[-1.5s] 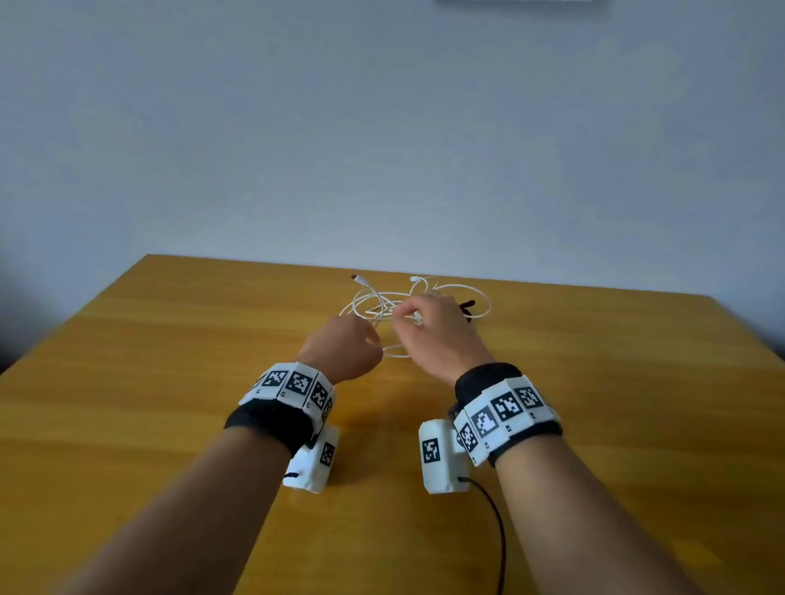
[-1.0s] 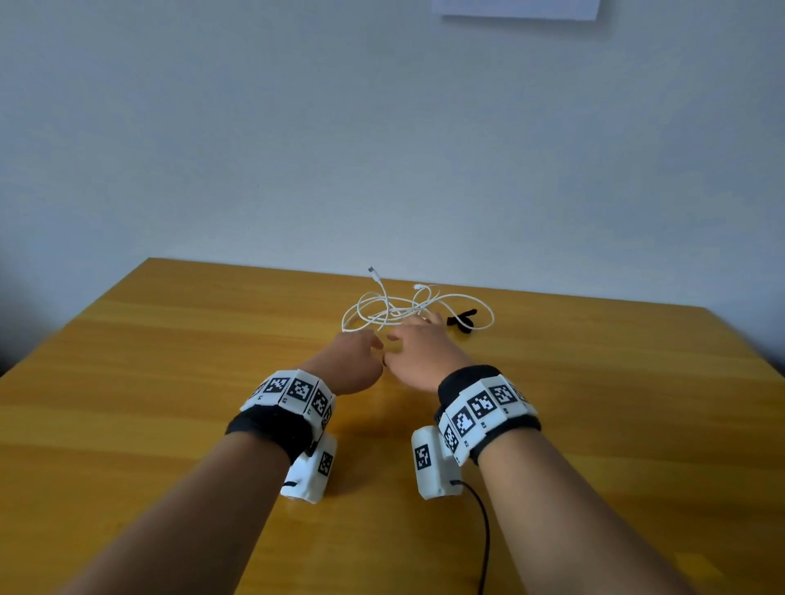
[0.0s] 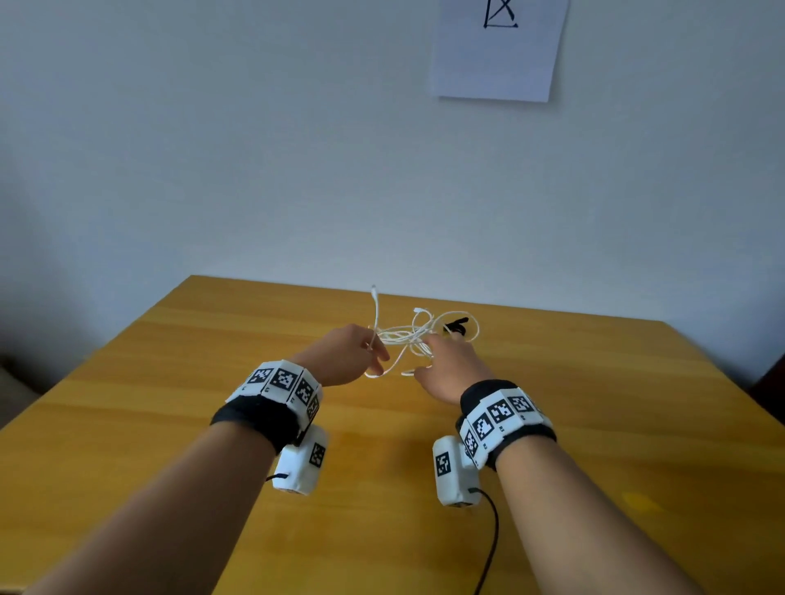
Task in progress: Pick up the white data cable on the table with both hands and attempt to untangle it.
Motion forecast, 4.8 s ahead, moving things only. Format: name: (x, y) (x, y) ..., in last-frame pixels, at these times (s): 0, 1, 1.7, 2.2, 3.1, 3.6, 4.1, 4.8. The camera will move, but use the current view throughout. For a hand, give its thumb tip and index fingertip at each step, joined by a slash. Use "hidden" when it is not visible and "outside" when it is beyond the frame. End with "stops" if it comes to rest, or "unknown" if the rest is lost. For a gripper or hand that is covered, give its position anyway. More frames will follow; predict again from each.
white data cable: (411, 336) (413, 374) (425, 374) (455, 365) (438, 367) (443, 359) (426, 354) (451, 351)
left hand: (371, 357)/(388, 362) (370, 357)/(355, 321) (388, 381)/(376, 380) (364, 333)/(371, 305) (330, 271)/(339, 298) (347, 299)/(352, 322) (415, 338)/(414, 357) (325, 314)/(346, 304)
right hand: (417, 369)/(421, 340) (420, 387)/(402, 377) (430, 379)/(408, 345) (406, 354)/(403, 359) (455, 377)/(454, 358) (464, 362)/(465, 363) (441, 369)/(431, 363) (474, 353)/(464, 329)

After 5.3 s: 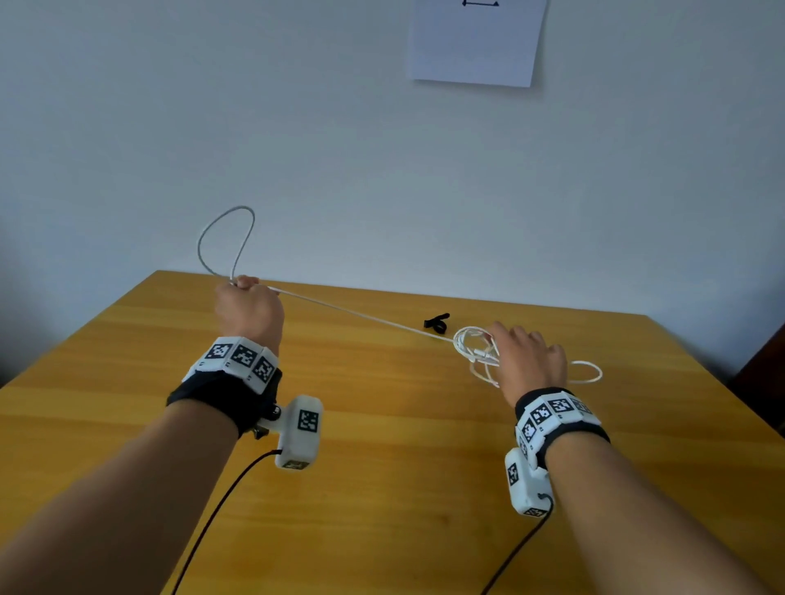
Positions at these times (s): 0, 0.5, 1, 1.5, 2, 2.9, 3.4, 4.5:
white data cable: (456, 345) (451, 345) (434, 367) (422, 382) (416, 364) (396, 340) (396, 338) (398, 344)
left hand: (248, 295)/(265, 287) (293, 307)/(304, 307) (335, 331)/(339, 335) (410, 373)/(389, 361) (397, 352)/(386, 342) (382, 327)/(375, 330) (378, 336)/(373, 322) (369, 319)/(376, 335)
right hand: (506, 360)/(489, 331) (447, 370)/(474, 323) (415, 382)/(433, 334) (402, 352)/(413, 357) (412, 337)/(421, 341) (399, 310)/(410, 309) (409, 318)/(414, 304) (462, 310)/(454, 301)

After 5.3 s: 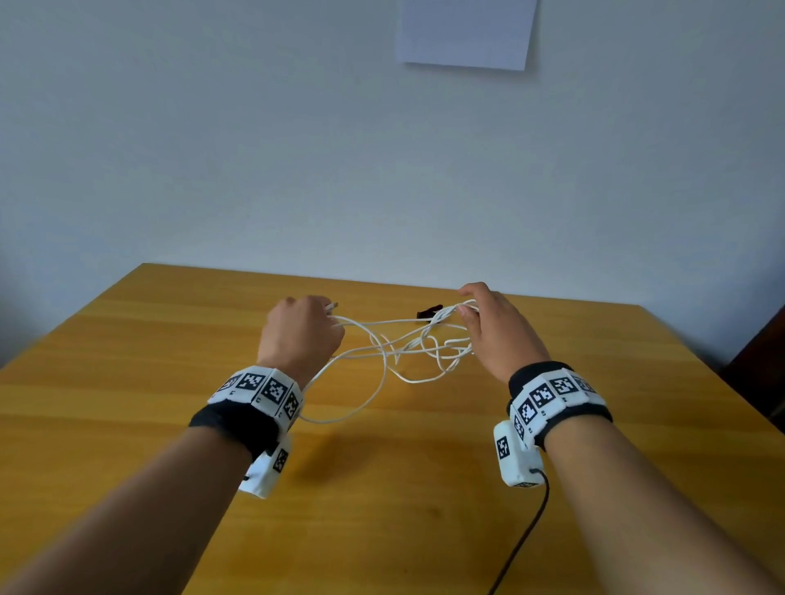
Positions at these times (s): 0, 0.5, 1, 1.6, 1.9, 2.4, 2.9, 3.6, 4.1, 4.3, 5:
white data cable: (405, 346) (437, 349) (432, 353) (417, 343) (437, 325) (439, 344) (408, 324) (390, 324) (399, 332) (399, 326) (414, 329)
left hand: (327, 329)/(317, 335) (341, 328)/(322, 317) (417, 346)/(421, 325) (400, 317)/(400, 327) (365, 296)/(371, 309) (376, 322)/(383, 336) (396, 344)/(392, 341) (386, 344)/(384, 325) (397, 343)/(399, 339) (397, 340)/(398, 334) (402, 345)/(409, 332)
right hand: (461, 305)/(461, 292) (488, 321)/(497, 300) (462, 316)/(450, 295) (439, 318)/(435, 326) (473, 309)/(470, 313) (485, 309)/(480, 321) (454, 293)/(442, 316) (407, 338)/(417, 342) (421, 352)/(410, 343) (416, 339)/(409, 342) (426, 339)/(424, 347)

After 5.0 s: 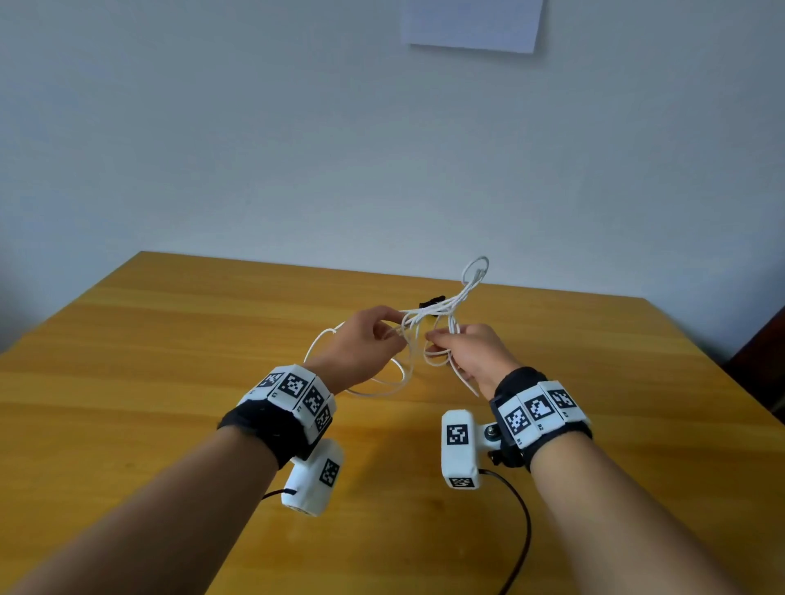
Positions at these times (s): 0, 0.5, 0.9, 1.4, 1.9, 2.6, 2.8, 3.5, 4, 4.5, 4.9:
white data cable: (417, 319) (420, 318) (382, 316) (382, 331) (385, 330) (377, 324) (365, 323) (389, 327) (417, 333) (432, 345) (447, 353)
left hand: (404, 335)/(413, 323) (402, 324)/(398, 323) (368, 308)/(370, 300) (388, 314)/(392, 295) (394, 339)/(401, 324) (394, 302)/(390, 324) (390, 294)/(392, 311) (336, 276)/(363, 299) (353, 310)/(353, 340) (381, 311)/(381, 336) (316, 271)/(334, 293)
right hand: (429, 330)/(427, 338) (423, 333)/(424, 341) (494, 281)/(482, 257) (402, 328)/(407, 322) (438, 309)/(452, 284) (413, 330)/(423, 312) (395, 325)/(403, 303) (419, 331)/(432, 342) (427, 339)/(450, 356) (466, 352)/(449, 323) (503, 331)/(508, 312)

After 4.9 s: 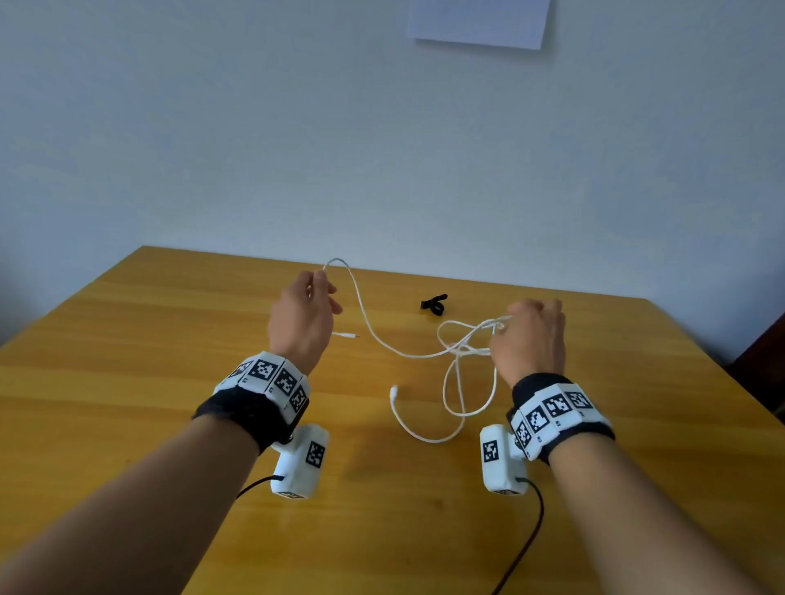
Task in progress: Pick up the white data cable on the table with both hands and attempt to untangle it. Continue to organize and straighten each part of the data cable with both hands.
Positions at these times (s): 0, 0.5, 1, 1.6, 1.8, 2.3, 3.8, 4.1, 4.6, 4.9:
white data cable: (449, 352) (423, 359) (441, 342) (464, 341) (466, 342) (437, 366) (439, 341) (426, 358) (438, 359) (433, 350)
left hand: (318, 267)/(336, 290) (372, 273)/(379, 305) (349, 293)/(344, 330) (367, 279)/(383, 276) (373, 297)/(381, 296) (374, 304)/(354, 364) (399, 267)/(424, 252) (403, 293)/(412, 292) (385, 302)/(335, 329) (367, 283)/(332, 315)
right hand: (505, 330)/(511, 311) (378, 301)/(369, 275) (439, 264)/(436, 282) (361, 370)/(353, 357) (370, 391)/(355, 368) (378, 332)/(408, 342) (385, 348)/(394, 363) (385, 348)/(387, 357) (441, 335)/(444, 323) (423, 314)/(447, 333)

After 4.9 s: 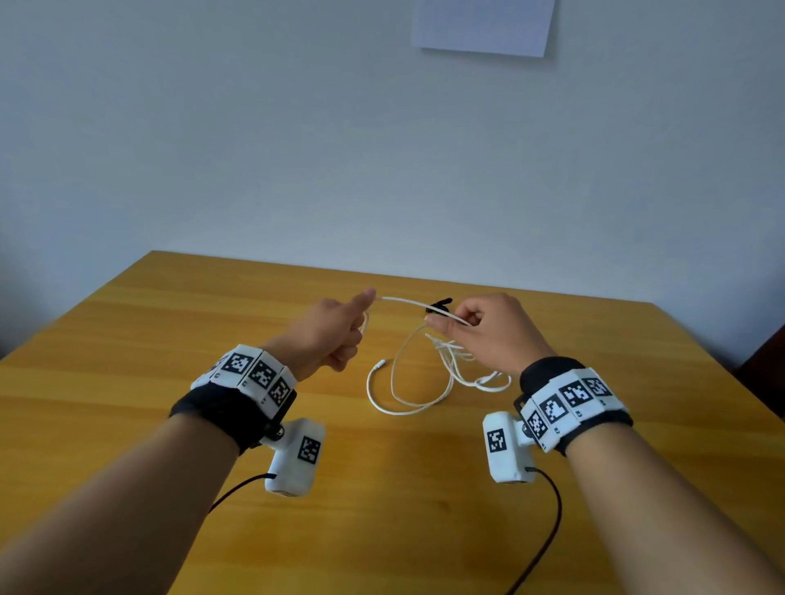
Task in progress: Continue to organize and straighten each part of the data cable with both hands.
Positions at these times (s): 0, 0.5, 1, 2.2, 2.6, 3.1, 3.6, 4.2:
white data cable: (439, 353) (410, 346) (403, 337) (434, 376) (409, 369) (407, 382) (408, 373) (402, 370)
left hand: (374, 287)/(339, 319) (392, 252)/(384, 289) (417, 278)/(425, 303) (408, 293)/(374, 333) (442, 334)/(391, 340) (407, 336)/(407, 322) (398, 323)/(391, 307) (392, 341)/(400, 313)
right hand: (429, 317)/(453, 337) (425, 314)/(416, 328) (399, 362)/(391, 360) (462, 306)/(452, 307) (438, 309)/(431, 312) (422, 312)/(419, 309) (398, 346)/(425, 318) (387, 321)/(377, 317)

